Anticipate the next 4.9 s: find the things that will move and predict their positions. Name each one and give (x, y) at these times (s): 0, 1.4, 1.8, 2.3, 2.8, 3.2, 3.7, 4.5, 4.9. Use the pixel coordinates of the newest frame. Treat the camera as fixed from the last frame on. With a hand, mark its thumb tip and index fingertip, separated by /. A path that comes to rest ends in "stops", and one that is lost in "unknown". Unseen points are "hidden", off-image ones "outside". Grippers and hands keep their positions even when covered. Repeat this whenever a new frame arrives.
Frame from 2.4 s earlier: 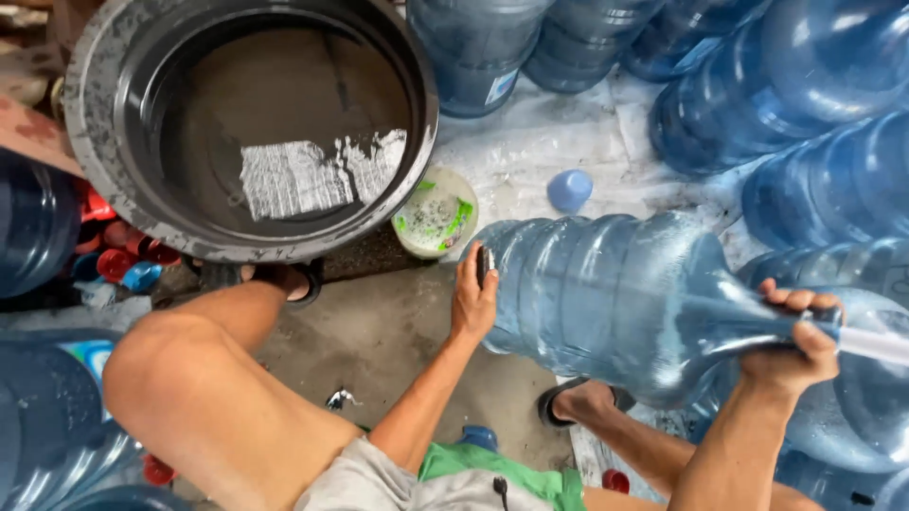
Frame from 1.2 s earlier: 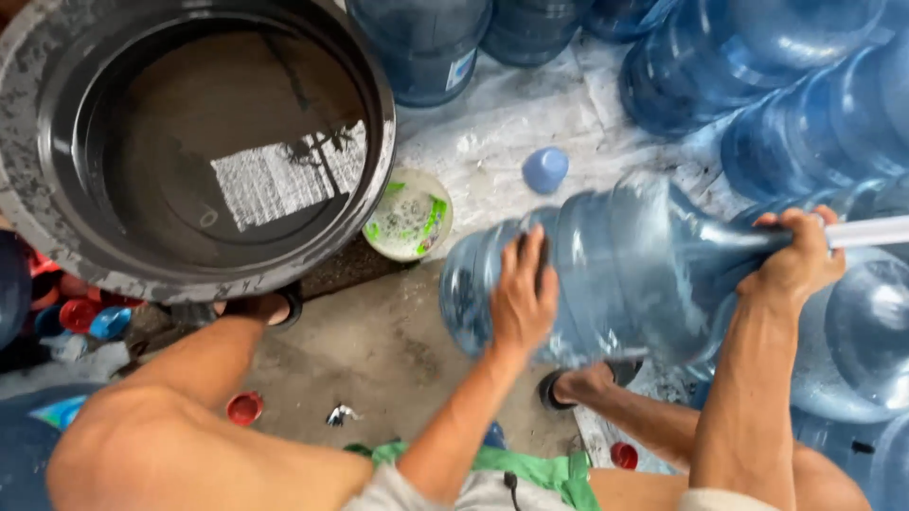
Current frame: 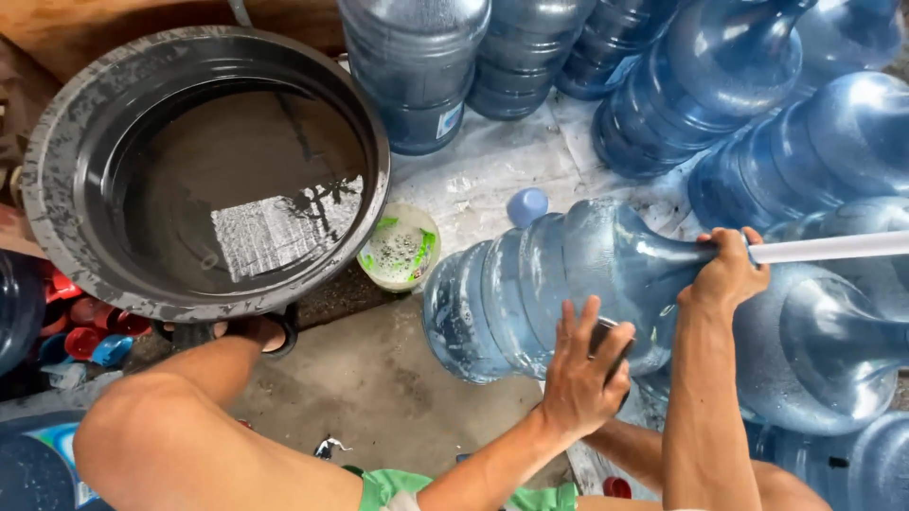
soapy blue water jug: (561, 288) (581, 302) (582, 309) (583, 295) (567, 275) (573, 249) (573, 217) (563, 215) (624, 254)
long white-handled bottle brush: (760, 253) (771, 264) (760, 262) (768, 262) (753, 212) (726, 158) (460, 247) (488, 332) (538, 360)
dark scouring pad: (611, 348) (546, 329) (507, 245) (483, 241) (409, 234) hidden hidden (388, 251) (388, 251)
left hand: (620, 364)/(628, 330) (551, 336)/(541, 288) (506, 257)/(509, 227) (486, 251)/(481, 227) (426, 244)/(404, 207) (379, 225)/(374, 203) (457, 258)/(429, 240) (466, 381)/(457, 406) (492, 421)/(474, 418)
right hand: (721, 231)/(741, 233) (732, 257)/(752, 250) (723, 264)/(741, 252) (726, 248)/(745, 240) (711, 199)/(734, 201) (673, 151)/(697, 149) (477, 250)/(478, 214) (502, 299)/(487, 292) (574, 330)/(553, 310)

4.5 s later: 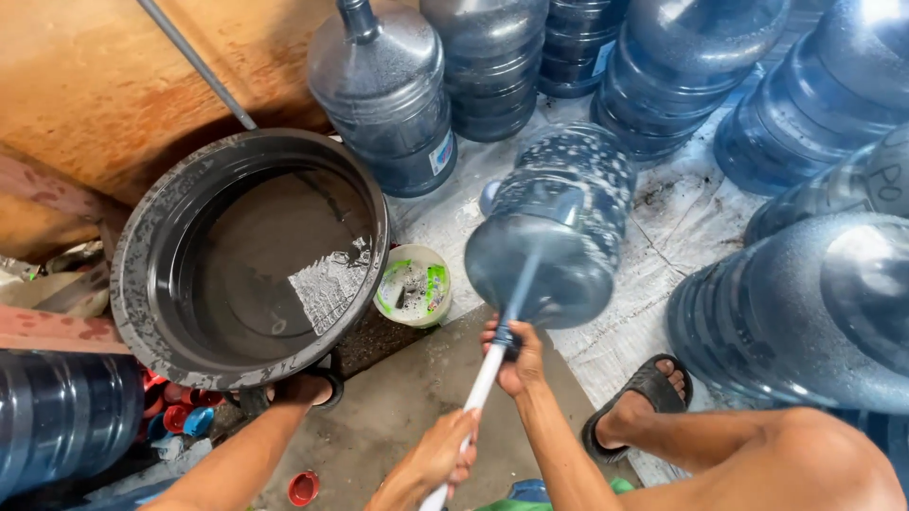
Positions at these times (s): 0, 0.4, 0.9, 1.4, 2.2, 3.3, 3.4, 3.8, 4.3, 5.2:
soapy blue water jug: (554, 227) (620, 255) (620, 254) (564, 220) (552, 221) (543, 224) (537, 221) (542, 216) (546, 221) (551, 219)
long white-handled bottle brush: (494, 358) (554, 379) (526, 374) (503, 350) (488, 368) (491, 357) (485, 366) (496, 354) stops
left hand: (478, 410)/(474, 437) (514, 448)/(498, 447) (478, 432)/(466, 477) (466, 428)/(462, 474) (472, 415)/(481, 430) (460, 417)/(461, 462) (464, 409)/(463, 459) (477, 412)/(467, 451) (488, 380)/(486, 414) (484, 392)/(480, 429)
right hand: (510, 323)/(496, 318) (584, 342)/(560, 324) (528, 334)/(528, 337) (505, 312)/(498, 315) (486, 325)/(490, 323) (480, 324)/(476, 329) (474, 326)/(478, 333) (489, 331)/(490, 333) stops

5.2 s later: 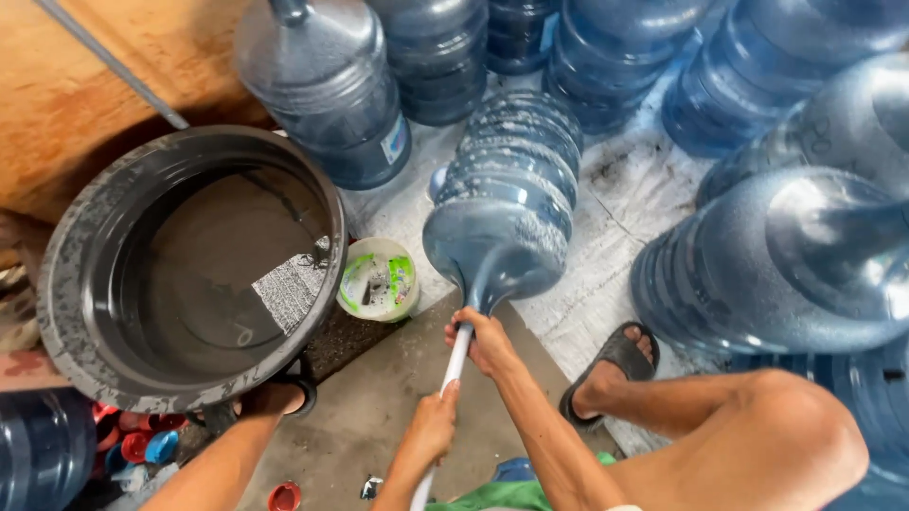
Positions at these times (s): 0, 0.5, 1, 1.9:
left hand: (456, 381)/(454, 418) (461, 384)/(461, 426) (472, 400)/(469, 403) (478, 423)/(455, 427)

